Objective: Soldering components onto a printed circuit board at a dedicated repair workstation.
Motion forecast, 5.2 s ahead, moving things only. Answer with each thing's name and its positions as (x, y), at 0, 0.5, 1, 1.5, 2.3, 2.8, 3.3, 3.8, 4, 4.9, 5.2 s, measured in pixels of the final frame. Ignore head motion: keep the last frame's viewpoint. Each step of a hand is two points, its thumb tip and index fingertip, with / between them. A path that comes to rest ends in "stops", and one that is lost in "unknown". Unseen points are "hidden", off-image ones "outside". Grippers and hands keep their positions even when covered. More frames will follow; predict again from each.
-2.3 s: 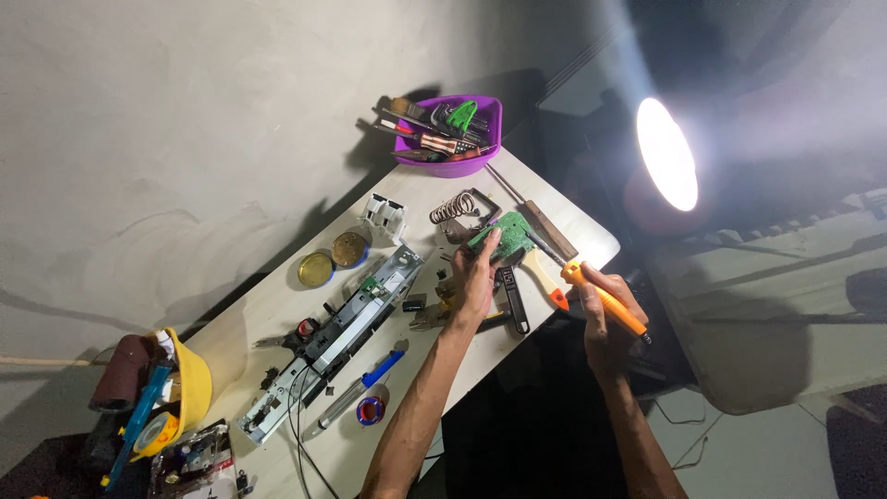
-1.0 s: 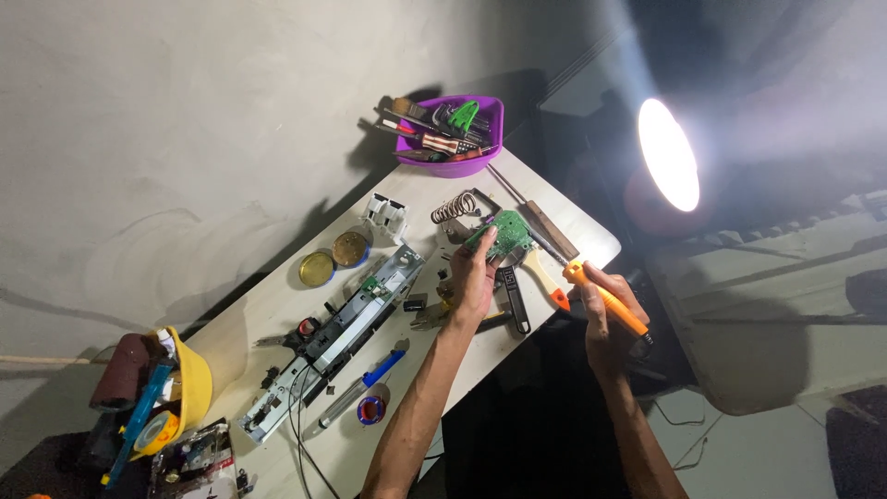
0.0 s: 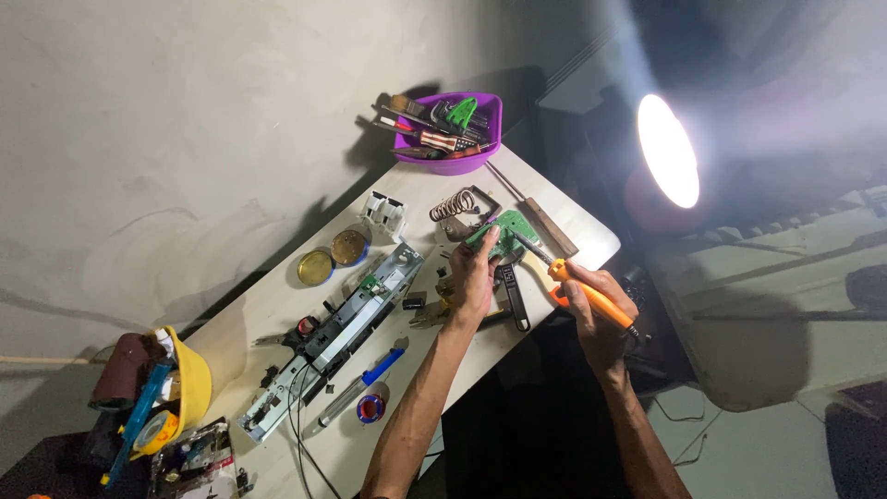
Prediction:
orange-handled soldering iron: (571, 279) (572, 280) (571, 279) (571, 280) (576, 279) (590, 285) (601, 292) (602, 293) (594, 289) (576, 287) (576, 287)
left hand: (504, 228)/(492, 235) (503, 230)/(492, 231) (502, 232)/(492, 234) (504, 229)/(493, 232) (497, 231)/(489, 232) (484, 229)/(480, 228) (495, 225)/(488, 225) (502, 229)/(488, 228) (506, 229)/(491, 228) stops
right hand: (566, 281)/(569, 265) (570, 281)/(574, 264) (567, 281)/(568, 263) (565, 281)/(568, 263) (575, 282)/(577, 264) (593, 288)/(599, 266) (600, 295)/(607, 274) (601, 295)/(609, 274) (588, 292)/(598, 272) (567, 287)/(574, 270) (568, 288)/(576, 269)

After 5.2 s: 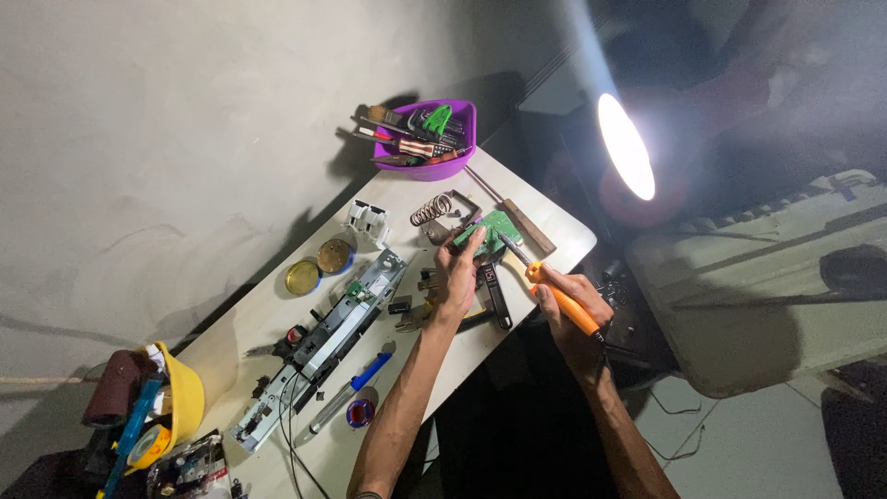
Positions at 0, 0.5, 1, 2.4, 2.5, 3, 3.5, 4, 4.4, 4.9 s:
small green circuit board: (489, 233) (490, 233) (489, 234) (460, 237) (459, 237) (475, 236) (481, 240) stops
orange-handled soldering iron: (547, 284) (548, 284) (568, 287) stops
left hand: (489, 231)/(476, 231) (489, 229)/(475, 229) (477, 234)/(471, 233) (461, 242)/(467, 228) (461, 241)/(467, 229) (458, 234)/(471, 228) (473, 233)/(463, 225) (476, 240)/(458, 239) stops
right hand: (540, 285)/(547, 266) (540, 286)/(548, 266) (566, 293)/(574, 274) stops

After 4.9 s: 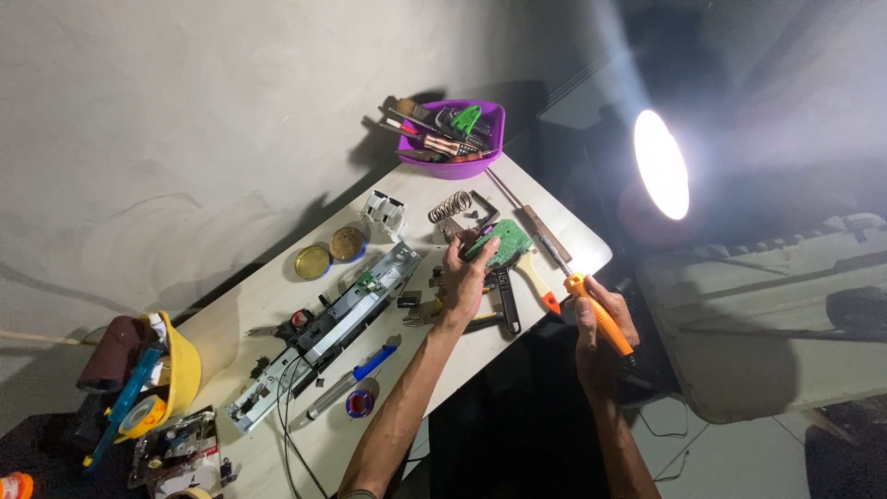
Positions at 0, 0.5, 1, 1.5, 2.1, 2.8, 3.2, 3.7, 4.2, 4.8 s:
small green circuit board: (502, 243) (502, 244) (508, 255) stops
left hand: (494, 240)/(475, 239) (496, 240)/(477, 240) (519, 261)/(509, 259) (517, 262)/(508, 262) stops

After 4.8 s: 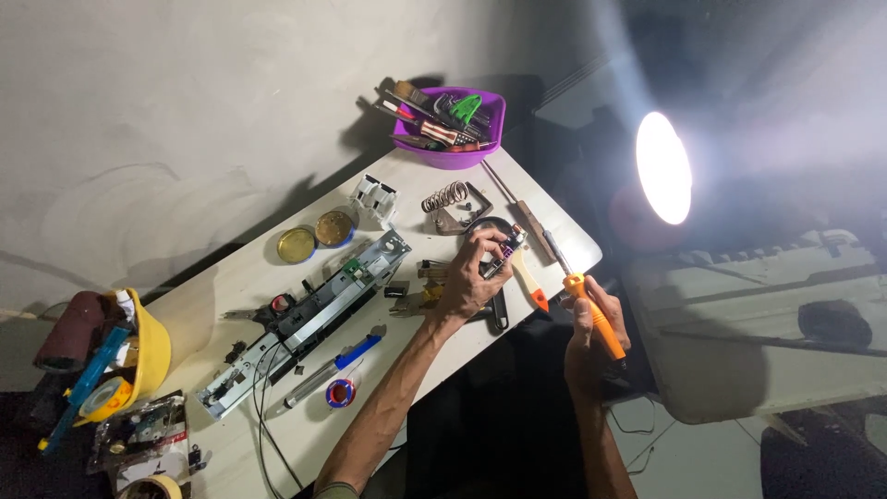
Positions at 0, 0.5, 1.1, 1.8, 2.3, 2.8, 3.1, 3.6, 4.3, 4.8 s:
small green circuit board: (503, 251) (505, 250) (504, 249) (505, 248) (503, 249) (502, 250) (502, 250) (502, 250) (494, 233) (493, 230)
left hand: (509, 256)/(499, 258) (506, 257)/(504, 258) (512, 253)/(515, 241) (505, 256)/(512, 245) (502, 257)/(511, 239) (498, 257)/(507, 232) (500, 259)/(510, 234) (499, 258)/(508, 235) (491, 235)/(474, 211) (488, 234)/(474, 215)

